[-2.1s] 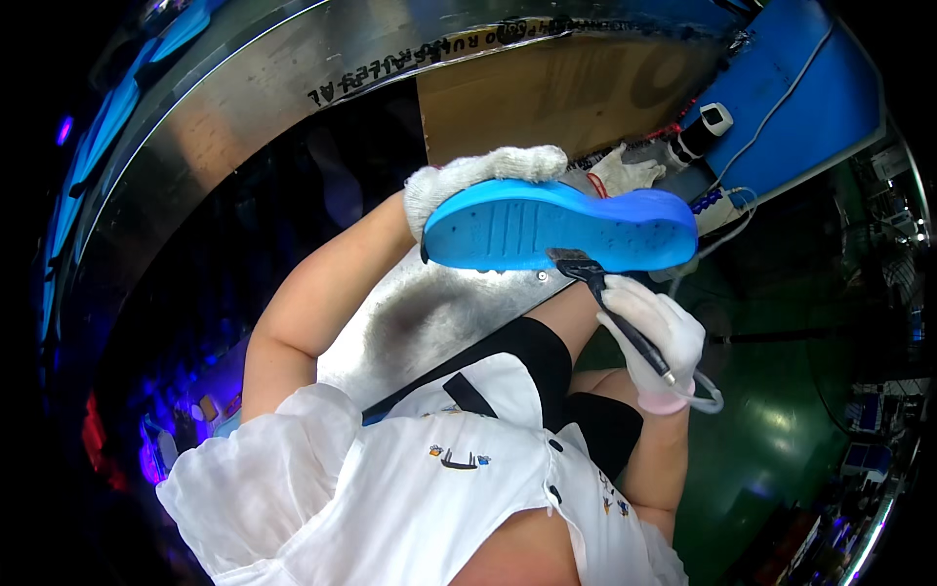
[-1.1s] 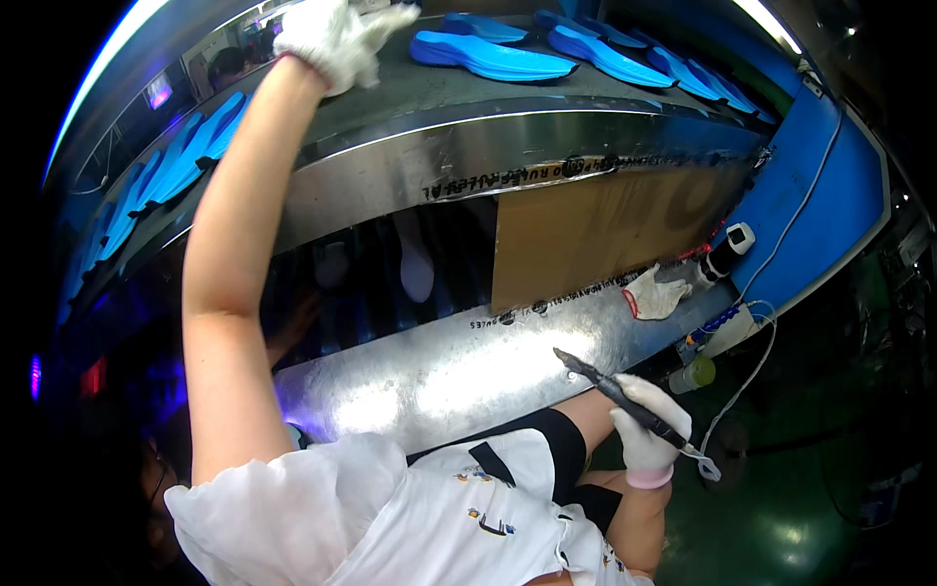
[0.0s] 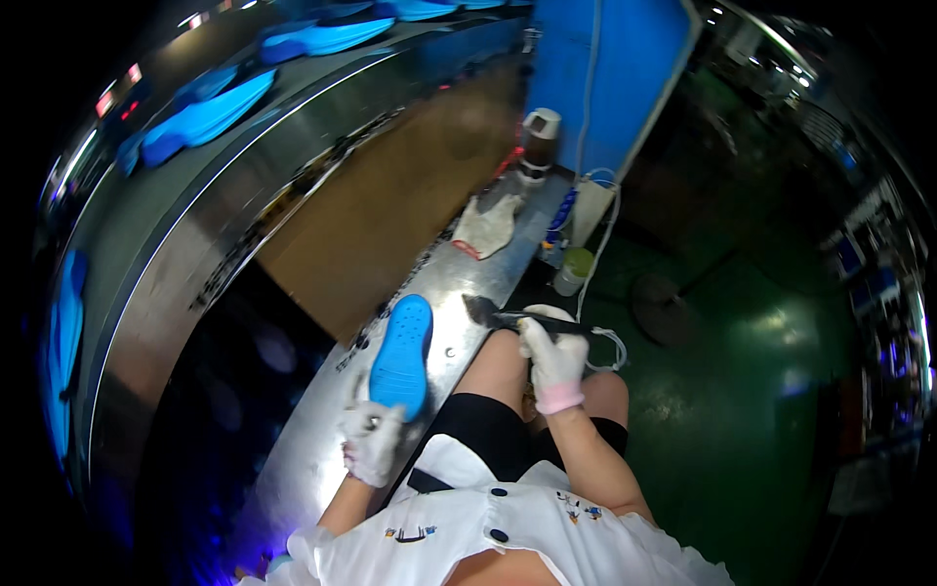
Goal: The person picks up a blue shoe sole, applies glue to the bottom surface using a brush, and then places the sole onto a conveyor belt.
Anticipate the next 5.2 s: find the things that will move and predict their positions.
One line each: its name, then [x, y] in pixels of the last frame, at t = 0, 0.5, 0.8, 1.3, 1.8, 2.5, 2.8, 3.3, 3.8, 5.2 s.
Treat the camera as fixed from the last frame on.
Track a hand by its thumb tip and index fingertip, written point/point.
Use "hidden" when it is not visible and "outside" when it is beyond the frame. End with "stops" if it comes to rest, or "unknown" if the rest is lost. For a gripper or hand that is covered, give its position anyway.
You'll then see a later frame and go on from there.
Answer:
black glue brush with hose: [524, 318] [522, 339] [492, 289] [465, 359] [448, 393] [453, 410] [455, 405] [464, 431] [475, 420] [519, 353]
blue shoe sole: [401, 359] [425, 315] [453, 315] [442, 317] [431, 308] [452, 333] [452, 342] [427, 340] [399, 337] hidden
blue shoe sole: [205, 119] [205, 119] [205, 119] [205, 119] [205, 119] hidden hidden hidden hidden [97, 281]
left hand: [398, 409]/[389, 409] [385, 331]/[437, 327] [402, 334]/[461, 323] [405, 363]/[469, 334] [358, 361]/[430, 312] [371, 293]/[440, 300] [393, 303]/[426, 320] [363, 293]/[394, 303] [322, 302]/[345, 305] [102, 364]/[87, 351]
right hand: [523, 321]/[525, 310] [521, 338]/[520, 329] [476, 302]/[483, 291] [462, 347]/[465, 329] [442, 383]/[442, 371] [450, 420]/[437, 407] [450, 423]/[434, 410] [466, 421]/[441, 414] [482, 415]/[466, 406] [513, 362]/[511, 338]

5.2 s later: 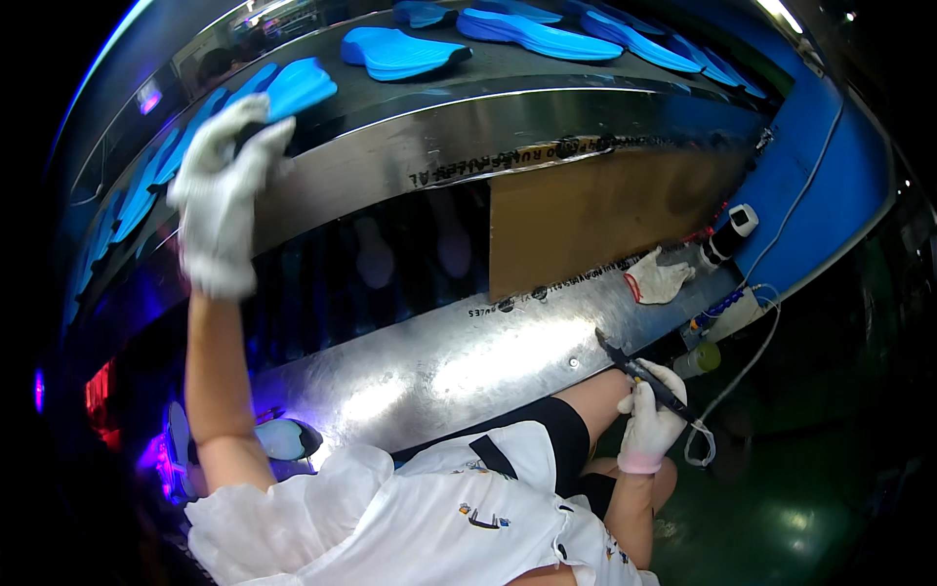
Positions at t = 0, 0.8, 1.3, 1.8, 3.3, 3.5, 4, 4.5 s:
black glue brush with hose: [644, 379] [645, 374] [575, 374] [628, 359] [558, 424] [579, 413] [608, 404] [623, 430]
blue shoe sole: [290, 92] [536, 320] [564, 313] [584, 320] [578, 359] [575, 348] [564, 326] [480, 265]
left hand: [283, 148]/[272, 127] [494, 300]/[543, 325] [525, 306]/[576, 313] [527, 323]/[593, 333] [540, 355]/[582, 319] [516, 362]/[571, 310] [534, 277]/[560, 277] [429, 257]/[489, 260]
right hand: [635, 384]/[645, 364] [648, 375]/[651, 368] [573, 367]/[584, 358] [604, 360]/[613, 350] [553, 422]/[554, 405] [568, 423]/[568, 403] [592, 420]/[595, 403] [595, 438]/[618, 422]

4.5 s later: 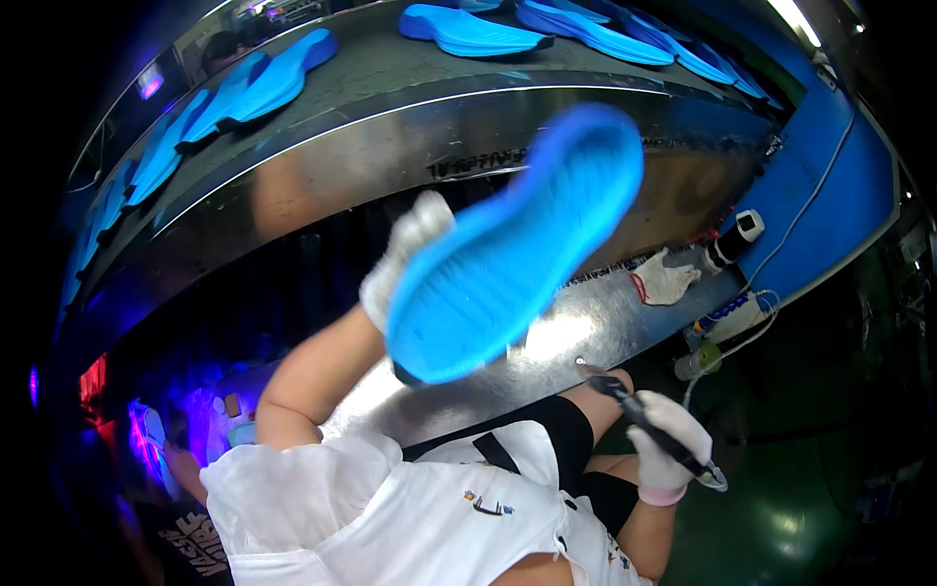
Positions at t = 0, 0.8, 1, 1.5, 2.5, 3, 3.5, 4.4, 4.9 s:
black glue brush with hose: [644, 420] [664, 388] [668, 393] [661, 384] [605, 358] [632, 362] [580, 417] [596, 419] [574, 439]
blue shoe sole: [281, 78] [348, 102] [423, 198] [551, 333] [592, 338] [588, 318] [586, 301] [588, 355] [596, 354]
left hand: [467, 235]/[524, 244] [338, 180]/[311, 144] [429, 370]/[436, 343] [496, 303]/[538, 312] [538, 319]/[594, 324] [516, 303]/[591, 316] [531, 262]/[608, 293] [569, 333]/[606, 300] [549, 326]/[589, 299]
right hand: [615, 428]/[640, 412] [655, 392]/[665, 375] [651, 387]/[660, 372] [669, 388]/[670, 378] [607, 354]/[618, 348] [596, 375]/[608, 362] [563, 410]/[578, 395] [574, 427]/[573, 406] [562, 431]/[562, 413]

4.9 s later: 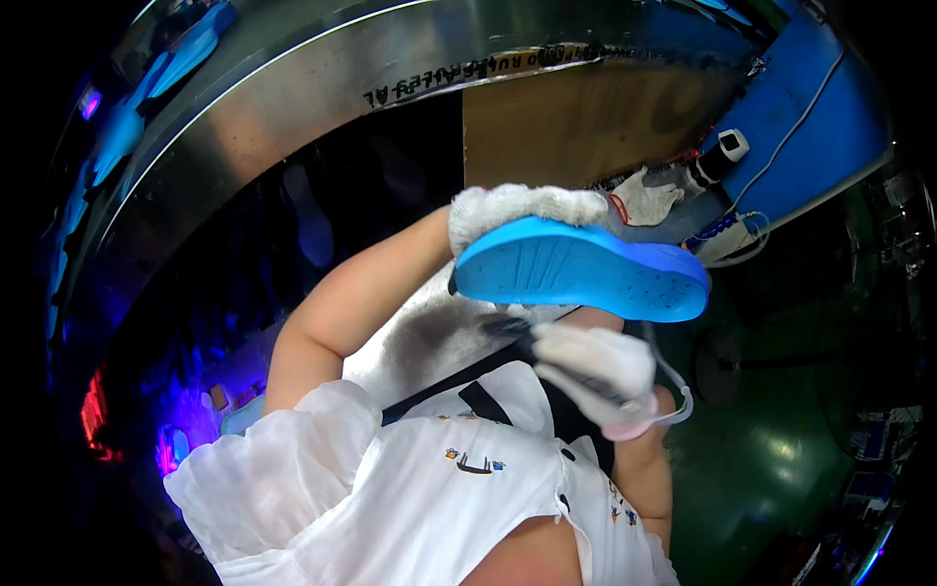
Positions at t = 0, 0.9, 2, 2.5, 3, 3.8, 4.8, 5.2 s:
black glue brush with hose: [564, 365] [620, 326] [629, 321] [660, 316] [637, 295] [582, 303] [584, 319] [543, 352]
blue shoe sole: [580, 272] [541, 229] hidden hidden hidden hidden hidden hidden
blue shoe sole: hidden hidden [194, 52] [364, 153] [526, 257] [566, 251] [573, 224] [587, 280]
left hand: [527, 247]/[566, 215] [459, 234]/[521, 183] [172, 94]/[166, 94] [431, 319]/[427, 312] [494, 283]/[497, 270] [514, 252]/[577, 263] [512, 191]/[585, 223] [568, 222]/[591, 254]
right hand: [551, 358]/[548, 338] [605, 339]/[613, 321] [620, 332]/[633, 306] [642, 313]/[653, 297] [639, 291]/[638, 284] [571, 295]/[582, 282] [553, 338]/[563, 316] [541, 363]/[534, 346]

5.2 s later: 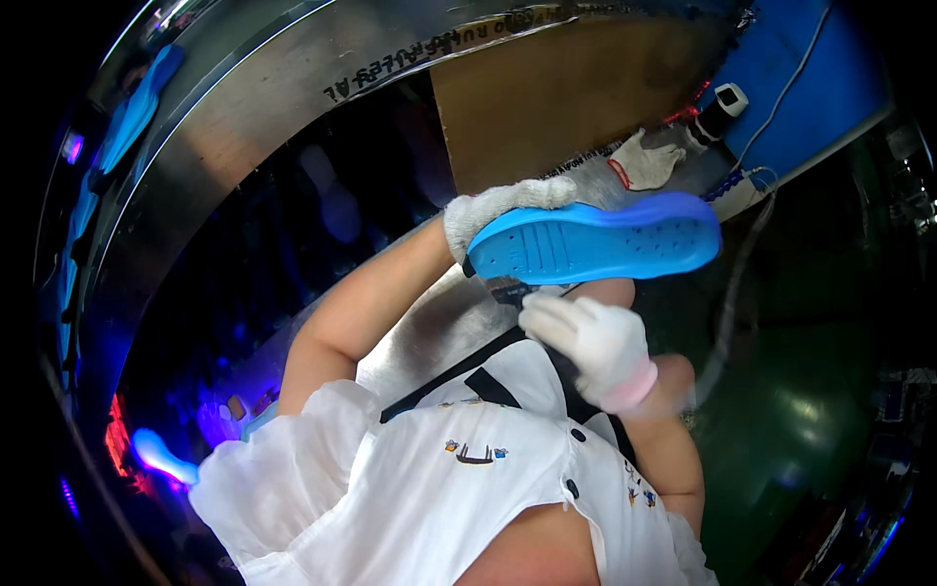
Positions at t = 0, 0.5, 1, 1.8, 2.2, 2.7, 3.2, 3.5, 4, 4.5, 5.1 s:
black glue brush with hose: [549, 319] [582, 310] [621, 306] [574, 324] [603, 281] [628, 301] [660, 285] [687, 284] [689, 286] [601, 257] [624, 288]
blue shoe sole: [591, 242] [583, 233] [571, 214] [588, 189] [563, 187] hidden hidden hidden hidden hidden hidden
blue shoe sole: hidden hidden hidden hidden hidden hidden [202, 65] [526, 181] [562, 235] [561, 225] [581, 237]
left hand: [563, 180]/[592, 213] [537, 217]/[574, 185] [537, 154]/[567, 178] [532, 112]/[605, 165] [487, 155]/[583, 174] [179, 7]/outside [183, 133]/[155, 114] [523, 336]/[516, 323] [496, 220]/[550, 258] [516, 232]/[580, 235] [515, 255]/[601, 251]
right hand: [548, 331]/[538, 313] [581, 324]/[577, 303] [613, 318]/[602, 295] [566, 323]/[568, 300] [590, 284]/[597, 269] [616, 311]/[630, 289] [650, 289]/[653, 263] [680, 282]/[686, 263] [686, 285]/[681, 273] [593, 253]/[606, 243] [616, 272]/[627, 258]

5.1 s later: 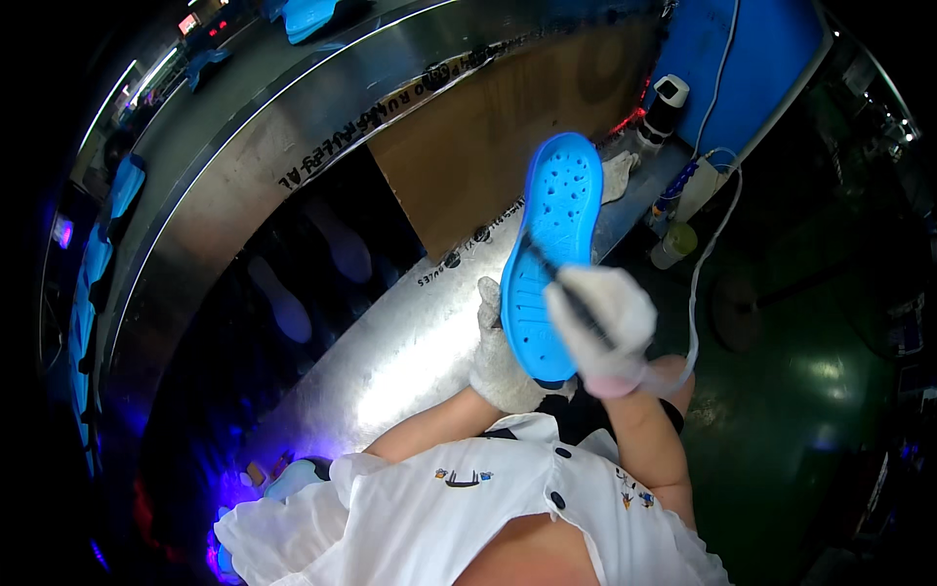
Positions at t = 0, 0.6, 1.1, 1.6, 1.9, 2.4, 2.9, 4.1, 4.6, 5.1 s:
black glue brush with hose: [572, 299] [550, 332] [570, 314] [529, 373] [521, 352] [519, 362] [527, 340] [555, 332] [592, 284] [599, 340]
blue shoe sole: [550, 258] [533, 239] [538, 233] [559, 286] [541, 278] [524, 275] [514, 268] [544, 246] [558, 223] [240, 40]
left hand: [476, 285]/[558, 268] [456, 265]/[533, 247] [443, 226]/[540, 230] [496, 227]/[539, 249] [472, 221]/[509, 250] [461, 212]/[492, 243] [452, 208]/[491, 237] [475, 180]/[531, 204] [450, 191]/[550, 210] [188, 108]/[341, 33]
right hand: [563, 285]/[570, 272] [544, 322]/[549, 310] [535, 339]/[538, 319] [520, 362]/[514, 348] [512, 349]/[509, 334] [517, 351]/[506, 337] [529, 342]/[519, 331] [551, 349]/[546, 330] [561, 310]/[563, 294] [582, 353]/[600, 329]

